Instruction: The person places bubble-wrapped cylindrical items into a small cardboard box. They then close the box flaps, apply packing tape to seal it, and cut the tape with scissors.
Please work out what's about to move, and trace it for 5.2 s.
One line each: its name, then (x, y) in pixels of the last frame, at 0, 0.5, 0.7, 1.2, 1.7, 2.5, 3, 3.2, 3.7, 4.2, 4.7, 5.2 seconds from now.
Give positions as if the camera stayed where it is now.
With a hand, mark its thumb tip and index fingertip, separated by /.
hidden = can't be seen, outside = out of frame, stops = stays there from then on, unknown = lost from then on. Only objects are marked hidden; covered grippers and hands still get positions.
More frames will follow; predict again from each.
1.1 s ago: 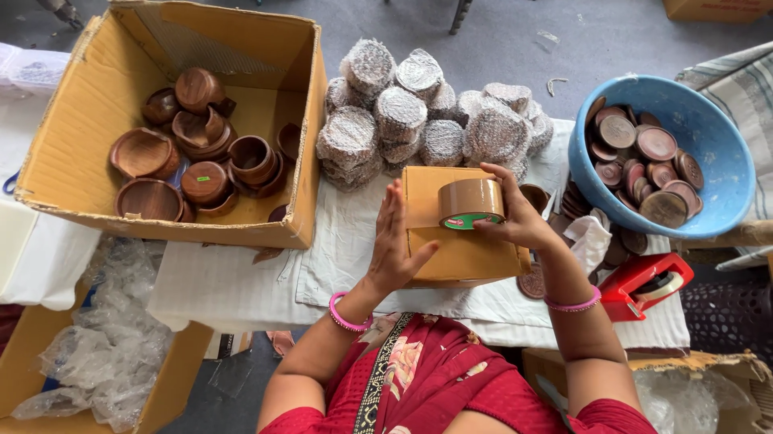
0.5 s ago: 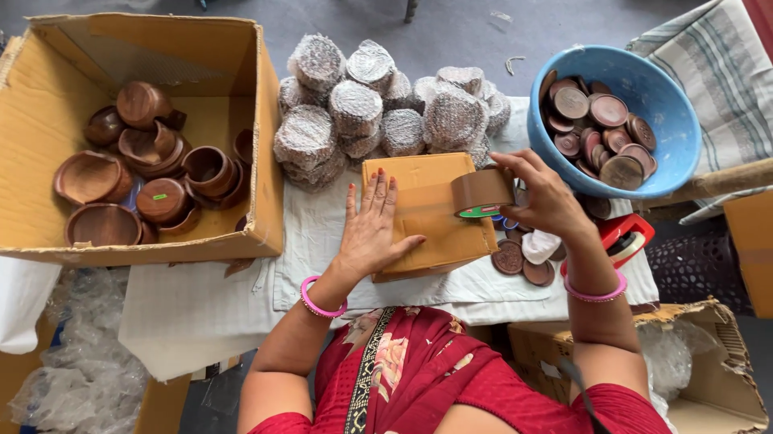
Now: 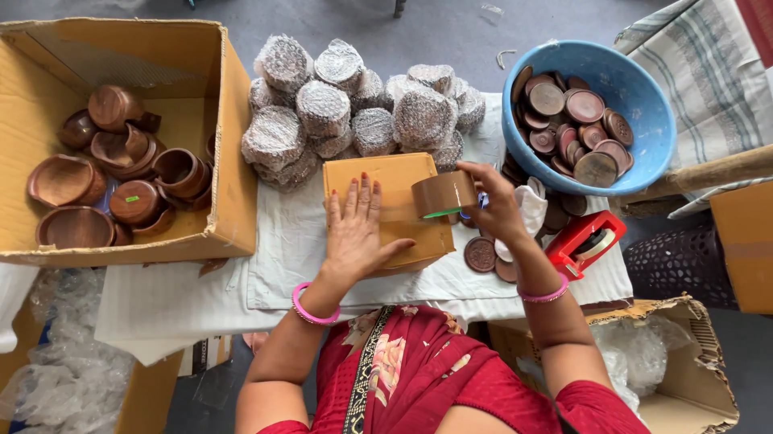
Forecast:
brown packing tape roll: (444, 195) (474, 187) (469, 190) (469, 185) (459, 195) (493, 184) (501, 198) (506, 192) (504, 187) (501, 191) (505, 182) (504, 180)
blue-handled scissors: (479, 205) (479, 205) (479, 205) (482, 190) (480, 206) (470, 259) (470, 253) (475, 254) (481, 246) (482, 247) (479, 245) (480, 240)
left hand: (413, 243)/(374, 179) (412, 240)/(397, 186) (417, 238)/(403, 186) (447, 231)/(445, 191) (478, 186)/(453, 177) (494, 182)/(499, 180) (505, 193)/(508, 193) (510, 182)/(513, 184) (507, 177)/(512, 178) (507, 178)/(511, 180) (506, 172)/(509, 173) (507, 169)/(512, 169)
right hand: (461, 201)/(465, 161) (490, 190)/(480, 159) (483, 188)/(476, 163) (479, 201)/(484, 196) (484, 215)/(492, 212) (488, 278)/(464, 290) (488, 266)/(462, 285) (492, 267)/(466, 286) (498, 260)/(476, 278) (487, 262)/(478, 281) (488, 263)/(475, 278) (495, 256)/(474, 274)

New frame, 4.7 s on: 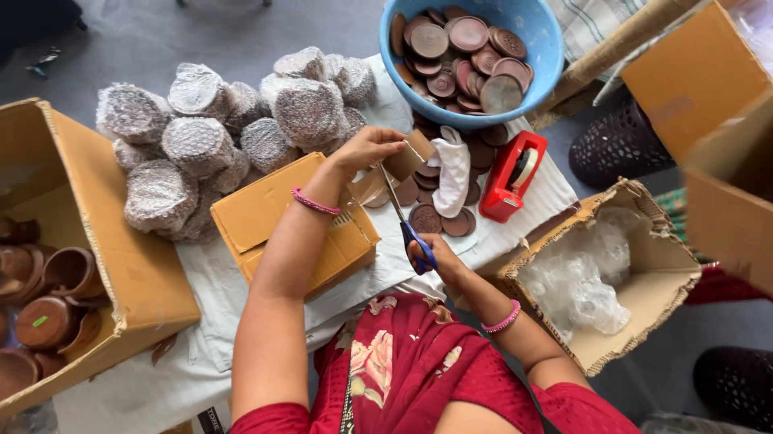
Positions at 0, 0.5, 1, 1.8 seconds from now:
blue-handled scissors: (405, 225) (401, 221) (403, 217) (389, 238)
left hand: (403, 146)/(409, 145) (402, 144)/(410, 141) (404, 146)/(411, 143) (395, 137)/(401, 131)
right hand: (415, 242)/(413, 257) (418, 234)/(410, 254) (412, 233)/(412, 247) (386, 256)/(400, 242)

